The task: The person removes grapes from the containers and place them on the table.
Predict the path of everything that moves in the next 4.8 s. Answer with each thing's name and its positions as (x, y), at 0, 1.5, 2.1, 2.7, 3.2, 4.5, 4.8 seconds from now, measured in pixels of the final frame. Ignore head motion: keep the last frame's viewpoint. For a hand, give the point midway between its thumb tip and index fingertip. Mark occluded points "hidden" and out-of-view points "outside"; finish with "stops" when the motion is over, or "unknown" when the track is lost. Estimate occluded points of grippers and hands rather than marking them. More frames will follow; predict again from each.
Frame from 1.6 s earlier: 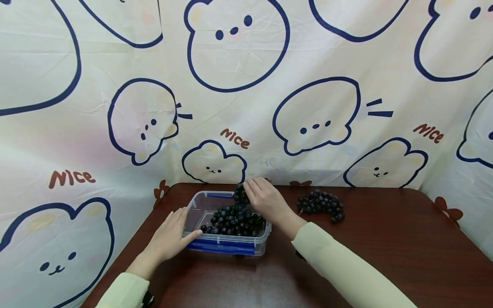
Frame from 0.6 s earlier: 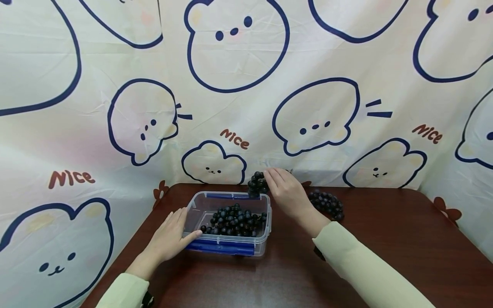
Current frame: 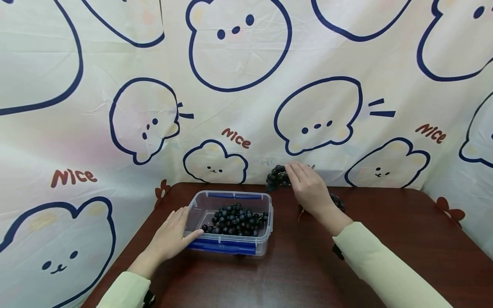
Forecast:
long narrow bunch of dark grapes: (286, 176) (350, 173) (370, 178) (379, 183) (381, 190) (369, 196) (370, 197)
right hand: (284, 169) (353, 170) (373, 177) (381, 184) (383, 191) (368, 198) (369, 200)

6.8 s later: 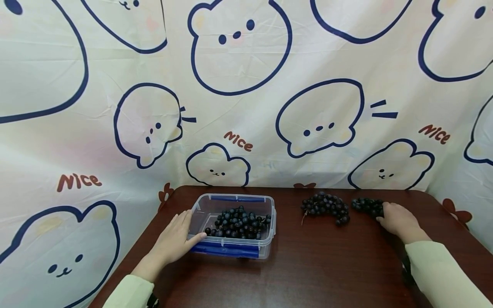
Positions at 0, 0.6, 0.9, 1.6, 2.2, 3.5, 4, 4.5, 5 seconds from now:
right hand: (378, 214) (379, 214) (380, 212) (371, 205) (351, 200) (298, 202) (273, 205) (252, 211) (237, 216)

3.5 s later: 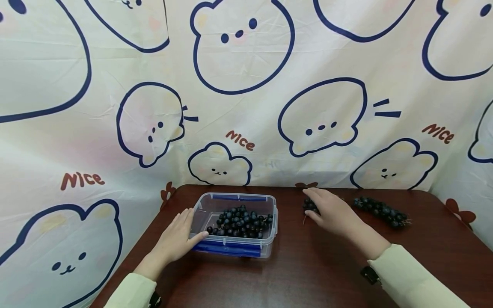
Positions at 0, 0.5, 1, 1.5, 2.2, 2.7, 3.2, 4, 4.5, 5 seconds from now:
right hand: (300, 201) (274, 204) (254, 210) (239, 215) (231, 220) (226, 227) (226, 230) (223, 232) (221, 233) (218, 235)

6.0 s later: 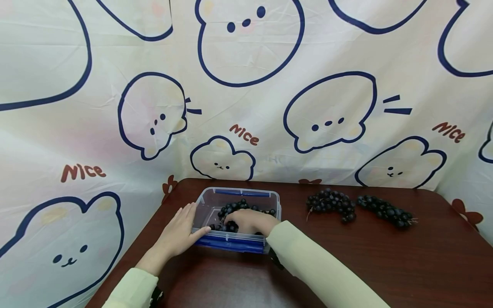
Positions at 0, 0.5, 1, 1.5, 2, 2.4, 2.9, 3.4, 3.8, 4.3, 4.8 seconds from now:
bunch of purple-black grapes: (234, 226) (236, 223) (236, 217) (239, 213) (243, 208) (245, 206) (251, 203) (255, 201) (262, 196) (271, 188) (286, 184)
right hand: (222, 231) (226, 227) (227, 214) (225, 206) (227, 202) (230, 201) (235, 200) (239, 200) (245, 193) (255, 185) (271, 180)

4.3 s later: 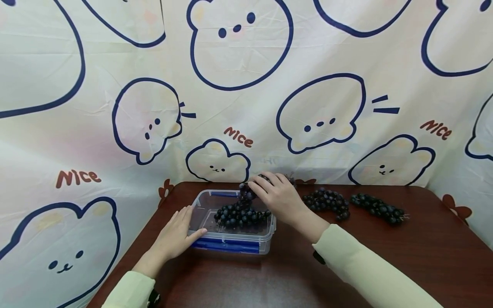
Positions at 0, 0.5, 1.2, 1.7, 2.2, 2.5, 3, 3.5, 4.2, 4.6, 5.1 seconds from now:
bunch of purple-black grapes: (265, 188) (279, 184) (304, 180) (318, 183) (329, 189) (331, 195) (330, 204) (328, 213) (325, 219) (324, 223) (324, 226)
right hand: (250, 186) (265, 181) (290, 175) (306, 179) (317, 186) (321, 190) (321, 198) (319, 207) (317, 216) (315, 220) (317, 224)

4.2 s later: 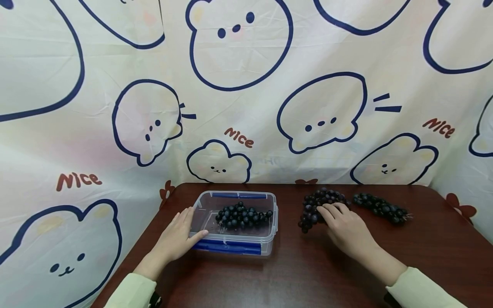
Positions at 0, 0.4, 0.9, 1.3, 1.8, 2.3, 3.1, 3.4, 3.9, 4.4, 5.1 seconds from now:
bunch of purple-black grapes: (327, 220) (326, 224) (326, 227) (325, 228) (325, 231) (323, 234) stops
right hand: (319, 217) (317, 221) (319, 225) (319, 227) (317, 228) (314, 233) (313, 233) (312, 232) (306, 223) (297, 211) (275, 205)

